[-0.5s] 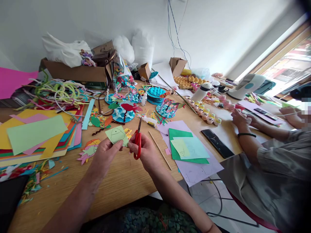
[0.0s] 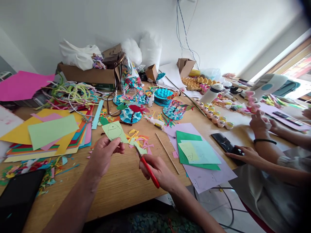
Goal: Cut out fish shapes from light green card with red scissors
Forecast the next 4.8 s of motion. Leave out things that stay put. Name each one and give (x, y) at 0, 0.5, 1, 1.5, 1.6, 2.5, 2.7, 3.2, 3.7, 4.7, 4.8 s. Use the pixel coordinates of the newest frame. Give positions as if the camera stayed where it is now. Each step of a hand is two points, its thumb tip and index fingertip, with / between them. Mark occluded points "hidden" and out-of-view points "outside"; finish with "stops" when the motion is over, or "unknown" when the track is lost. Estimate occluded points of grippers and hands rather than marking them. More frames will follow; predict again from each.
light green card with fish outline: (115, 132) (120, 134) (121, 134) (121, 134) (121, 134) (122, 135) (124, 137) (124, 137) (126, 139) stops
left hand: (123, 139)/(121, 140) (128, 140)/(128, 143) (130, 140)/(128, 143) (130, 141)/(129, 143) (130, 141)/(129, 143) (129, 142)/(129, 145) (130, 143)/(130, 145) (128, 143)/(129, 144) (128, 143)/(128, 146) stops
right hand: (138, 162)/(145, 171) (133, 163)/(139, 172) (132, 161)/(137, 170) (132, 162)/(138, 170) (132, 162)/(139, 170) (133, 162)/(141, 171) (134, 163)/(141, 171) (134, 162)/(143, 172) stops

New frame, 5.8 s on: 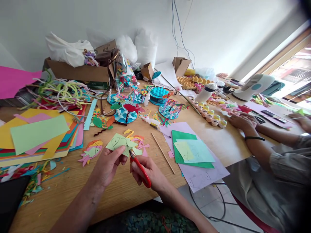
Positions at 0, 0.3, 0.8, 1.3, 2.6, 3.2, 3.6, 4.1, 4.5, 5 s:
light green card with fish outline: (120, 144) (119, 145) (121, 145) (121, 146) (124, 149) (125, 149) (125, 149) (127, 149) stops
left hand: (128, 146)/(123, 153) (128, 148)/(124, 152) (128, 148)/(125, 151) (129, 148)/(125, 153) (129, 149)/(127, 154) (130, 148)/(128, 153) (128, 148)/(126, 153) (131, 149)/(129, 153) (131, 148)/(129, 154) (131, 149)/(129, 156)

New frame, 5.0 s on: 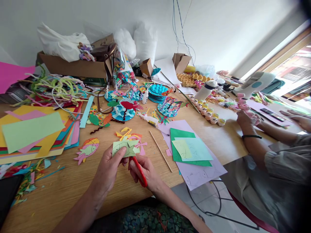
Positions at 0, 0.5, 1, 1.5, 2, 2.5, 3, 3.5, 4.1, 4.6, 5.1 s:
light green card with fish outline: (124, 148) (125, 148) (125, 148) (123, 149) (122, 150) (121, 152) (120, 154) (120, 155) (119, 156) (118, 157) (118, 158)
left hand: (127, 148)/(125, 155) (128, 147)/(126, 154) (129, 147)/(127, 154) (127, 149)/(124, 156) (126, 148)/(122, 155) (126, 150)/(122, 157) (125, 153)/(120, 159) (125, 153)/(119, 160) (125, 153)/(120, 160) (124, 154)/(117, 160) (124, 156)/(119, 162)
right hand: (129, 160)/(130, 169) (128, 160)/(125, 167) (129, 161)/(130, 169) (128, 162)/(133, 172) (128, 164)/(136, 173) (128, 164)/(136, 173) (128, 165)/(136, 174) (127, 167)/(135, 175) (128, 166)/(137, 175) (128, 168)/(137, 177) (128, 170)/(136, 177)

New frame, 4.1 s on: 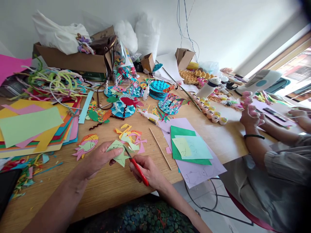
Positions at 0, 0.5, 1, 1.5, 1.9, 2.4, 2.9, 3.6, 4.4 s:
light green card with fish outline: (118, 153) (117, 154) (117, 155) (115, 157) (115, 159) (118, 146) stops
left hand: (124, 150)/(119, 157) (123, 151)/(116, 157) (123, 153)/(118, 159) (121, 155)/(116, 159) (122, 159)/(115, 160) (123, 147)/(122, 149) (122, 146)/(117, 155) (123, 146)/(118, 155) (124, 147)/(119, 157)
right hand: (127, 164)/(136, 173) (127, 165)/(136, 174) (127, 167)/(135, 174) (128, 168)/(138, 176) (129, 170)/(140, 176) (127, 165)/(135, 172) (125, 168)/(134, 175) stops

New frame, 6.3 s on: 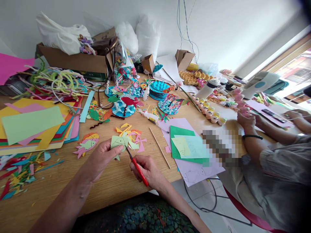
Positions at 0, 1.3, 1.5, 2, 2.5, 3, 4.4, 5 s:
light green card with fish outline: (119, 144) (121, 149) (121, 149) (121, 150) (120, 152) stops
left hand: (124, 146)/(121, 152) (128, 146)/(129, 146) (129, 146)/(129, 148) (129, 146)/(129, 148) (129, 148)/(127, 152) stops

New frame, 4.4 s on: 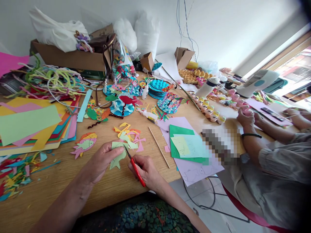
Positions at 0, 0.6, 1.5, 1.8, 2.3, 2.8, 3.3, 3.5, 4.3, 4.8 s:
red-handled scissors: (135, 167) (134, 167) (135, 167) (136, 167) (139, 166) (133, 148) (124, 163) (126, 162) (134, 156) (121, 163)
light green card with fish outline: (118, 154) (118, 154) (117, 157) (117, 157) (116, 154) (113, 149) (92, 156) (89, 157) (90, 158) (93, 158)
light green card offcut strip: hidden hidden hidden hidden (130, 164) (130, 164) (130, 164) (130, 164) (130, 164) (130, 153)
left hand: (127, 148)/(123, 155) (129, 150)/(125, 154) (127, 153)/(122, 158) (126, 153)/(121, 158) (125, 153)/(120, 155) (122, 149)/(117, 151) (102, 154)/(97, 156) (99, 156)/(96, 155) (102, 157)/(98, 154) (104, 155)/(99, 155)
right hand: (126, 163)/(137, 171) (126, 164)/(135, 171) (127, 164)/(137, 172) (128, 164)/(139, 172) (130, 164)/(140, 171) (132, 155)/(132, 152) (129, 164)/(126, 162) (129, 165)/(127, 162) (133, 158)/(133, 158) (127, 163)/(124, 161)

